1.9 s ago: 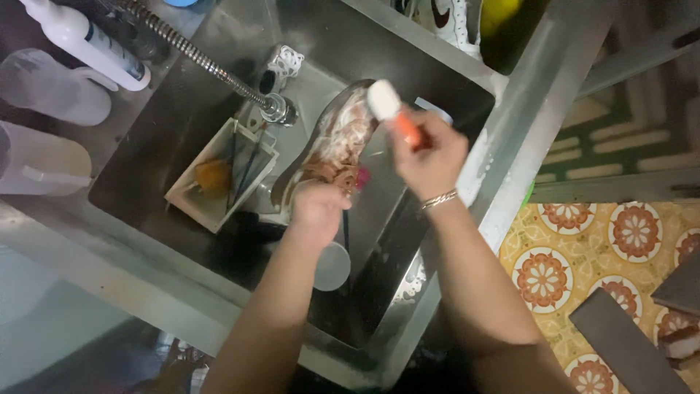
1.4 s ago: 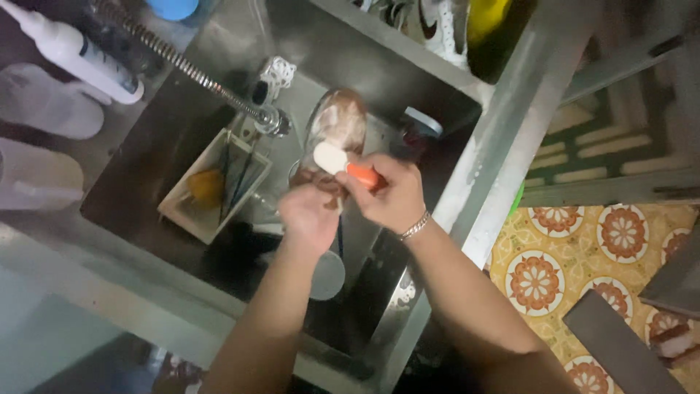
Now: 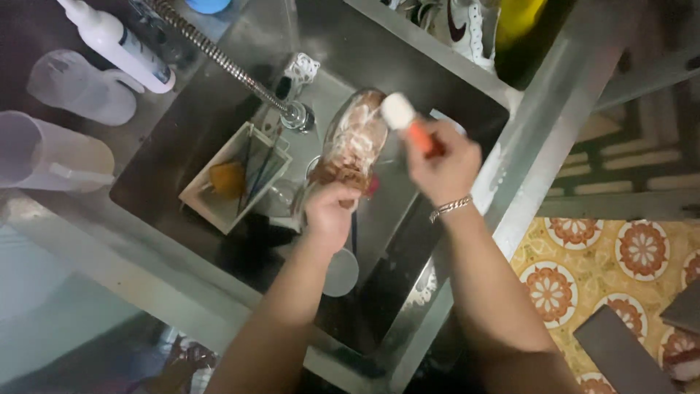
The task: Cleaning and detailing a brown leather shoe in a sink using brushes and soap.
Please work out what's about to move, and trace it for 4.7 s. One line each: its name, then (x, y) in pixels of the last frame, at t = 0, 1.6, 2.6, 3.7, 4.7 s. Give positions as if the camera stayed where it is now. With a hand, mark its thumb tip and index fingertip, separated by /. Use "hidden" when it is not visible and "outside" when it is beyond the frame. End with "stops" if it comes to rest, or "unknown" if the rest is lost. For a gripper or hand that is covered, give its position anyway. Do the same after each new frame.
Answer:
brown leather shoe: (350, 148) (343, 310) (281, 206) (298, 193) (310, 219)
orange-handled scrub brush: (411, 125) (376, 181) stops
long blue paintbrush: (354, 230) (354, 230) (354, 230) (385, 132) (65, 73)
left hand: (342, 190)/(349, 184) (331, 328)/(339, 323) (257, 212)/(273, 200) (301, 190)/(312, 177) (324, 181)/(337, 181)
right hand: (410, 133)/(420, 133) (449, 53)/(451, 54) (356, 209)/(357, 202) (402, 133)/(400, 137) (47, 104)/(54, 96)

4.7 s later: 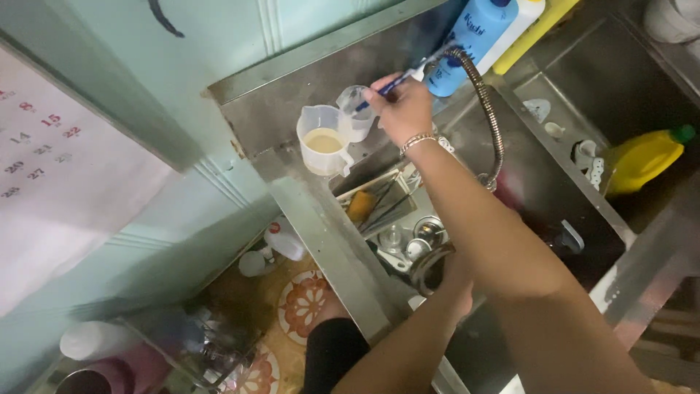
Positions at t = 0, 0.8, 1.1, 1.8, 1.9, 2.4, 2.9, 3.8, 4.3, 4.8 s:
brown leather shoe: (435, 269) (469, 244) (470, 233) (484, 233) stops
long blue paintbrush: (396, 83) (648, 282) (601, 279) (593, 281) (590, 279) (595, 281) stops
left hand: (475, 247)/(476, 252) (481, 256)/(480, 248) (486, 246)/(480, 236) (508, 248)/(498, 232) stops
right hand: (368, 93)/(375, 91) (660, 268)/(660, 273) (602, 280)/(614, 282) (583, 265)/(591, 271) (581, 263)/(587, 271) (587, 264)/(591, 270) (583, 265)/(588, 271) (572, 260)/(579, 267) (577, 261)/(582, 268) (581, 261)/(586, 267)

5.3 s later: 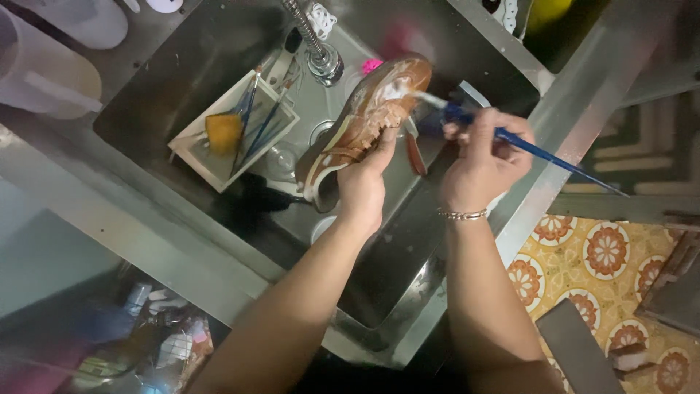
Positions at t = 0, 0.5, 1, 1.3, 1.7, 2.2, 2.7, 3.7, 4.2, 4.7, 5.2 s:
brown leather shoe: (362, 126) (387, 117) (434, 131) (448, 148) (637, 139) (613, 114) (620, 138) (595, 152) stops
long blue paintbrush: (507, 136) (461, 119) (433, 124) (419, 127) (396, 131) stops
flexible chrome faucet sprayer: (325, 65) (325, 65) (325, 65) (325, 65) (325, 65) (325, 65) (325, 65) (276, 119) (282, 120) (288, 117) (295, 117)
left hand: (388, 132)/(382, 113) (373, 128)/(384, 117) (337, 132)/(416, 137) (381, 187)/(419, 183) (314, 126)/(328, 140) outside (252, 16)/(241, 5) (285, 104)/(279, 100) (293, 102)/(288, 94) (298, 104)/(294, 92) (304, 103)/(301, 90)
right hand: (491, 112)/(494, 122) (453, 118)/(460, 105) (392, 214)/(426, 148) (405, 223)/(453, 159) (613, 189)/(622, 176) (621, 136)/(610, 122) (648, 160)/(616, 126) (338, 152)/(337, 133) (306, 150)/(310, 126) (351, 131)/(350, 119) (323, 150)/(322, 130)

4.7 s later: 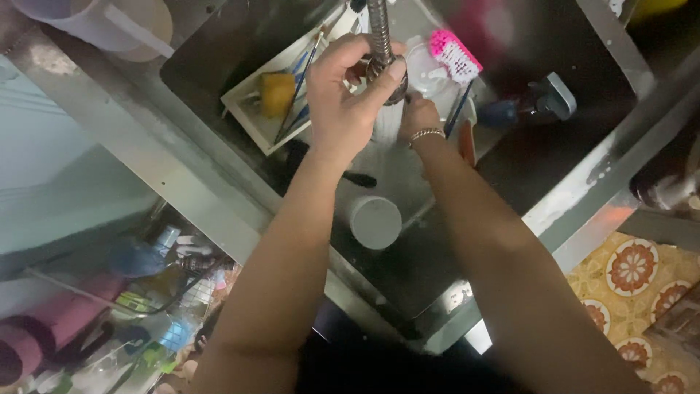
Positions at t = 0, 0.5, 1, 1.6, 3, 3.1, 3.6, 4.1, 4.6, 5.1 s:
flexible chrome faucet sprayer: (387, 79) (394, 80) (403, 78) (333, 113) (426, 91) (421, 79) (416, 74) (436, 69) (424, 72) (417, 72)
left hand: (400, 67)/(398, 53) (407, 66)/(404, 51) (412, 67)/(405, 54) (331, 63)/(339, 80) (474, 85)/(443, 74) (396, 37)/(414, 70) (370, 9)/(414, 51) (401, 21)/(439, 23) (387, 21)/(429, 33) (370, 24)/(424, 32)
right hand: (404, 110)/(405, 98) (374, 127)/(375, 106) (352, 90)/(353, 76) (440, 169)/(442, 150) (473, 139)/(477, 137) (481, 157)/(483, 145) (518, 148)/(602, 122) (477, 158)/(477, 141) (398, 98)/(391, 104) outside/(447, 31)

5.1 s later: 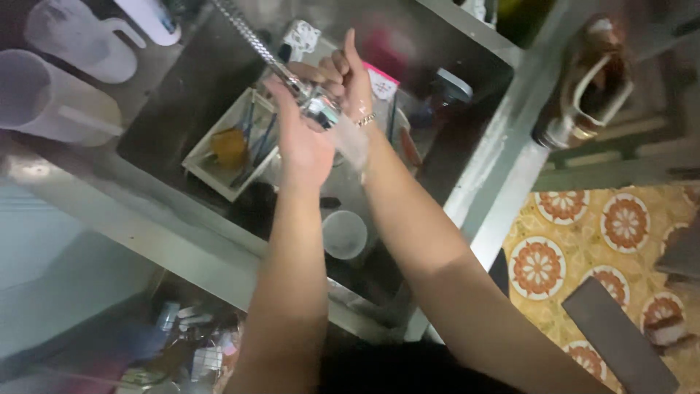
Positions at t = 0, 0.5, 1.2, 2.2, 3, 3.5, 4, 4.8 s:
flexible chrome faucet sprayer: (319, 108) (323, 104) (290, 129) (325, 93) (321, 93) (317, 105) (314, 103) (310, 100)
left hand: (267, 85)/(312, 79) (277, 81)/(315, 73) (282, 98)/(299, 84) (305, 93)/(321, 73) (296, 88)/(315, 78) (291, 96)/(304, 92) (285, 92)/(297, 106) (282, 89)/(306, 79)
right hand: (355, 31)/(347, 71) outside/(334, 9) (298, 153)/(302, 126) (456, 131)/(505, 97) (344, 190)/(342, 176) (352, 97)/(329, 103) (370, 323)/(369, 286) (432, 88)/(431, 82)

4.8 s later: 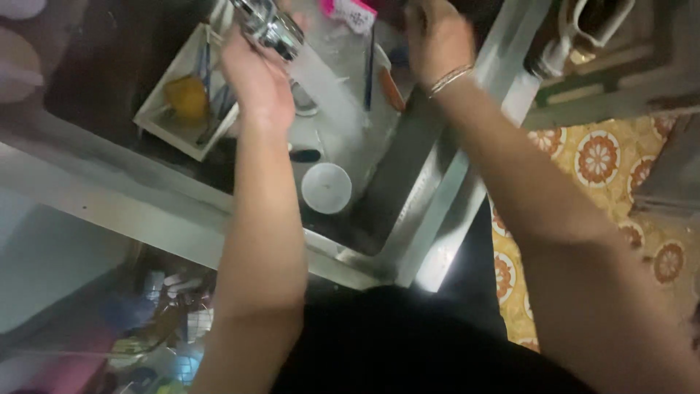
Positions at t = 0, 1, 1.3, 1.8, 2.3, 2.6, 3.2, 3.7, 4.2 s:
flexible chrome faucet sprayer: (273, 31) (279, 38) (280, 36) (282, 36) (278, 34) (285, 39) (301, 29) (300, 31) outside
spray bottle with grey-blue trigger head: (437, 23) (437, 23) (437, 23) (437, 23) (437, 23) (437, 23) (437, 23) (437, 23) outside
left hand: (238, 18)/(265, 3) (234, 19)/(254, 40) (229, 15)/(249, 40) (247, 13)/(272, 4) (249, 7)/(280, 1) outside/(294, 6) outside (263, 4)/(280, 25) (311, 8)/outside
right hand: (415, 11)/(413, 4) (336, 222)/(337, 206) (377, 157)/(420, 172) (328, 62)/(314, 45) (342, 98)/(329, 59) (339, 64)/(334, 52) (341, 85)/(334, 80) (427, 34)/outside outside

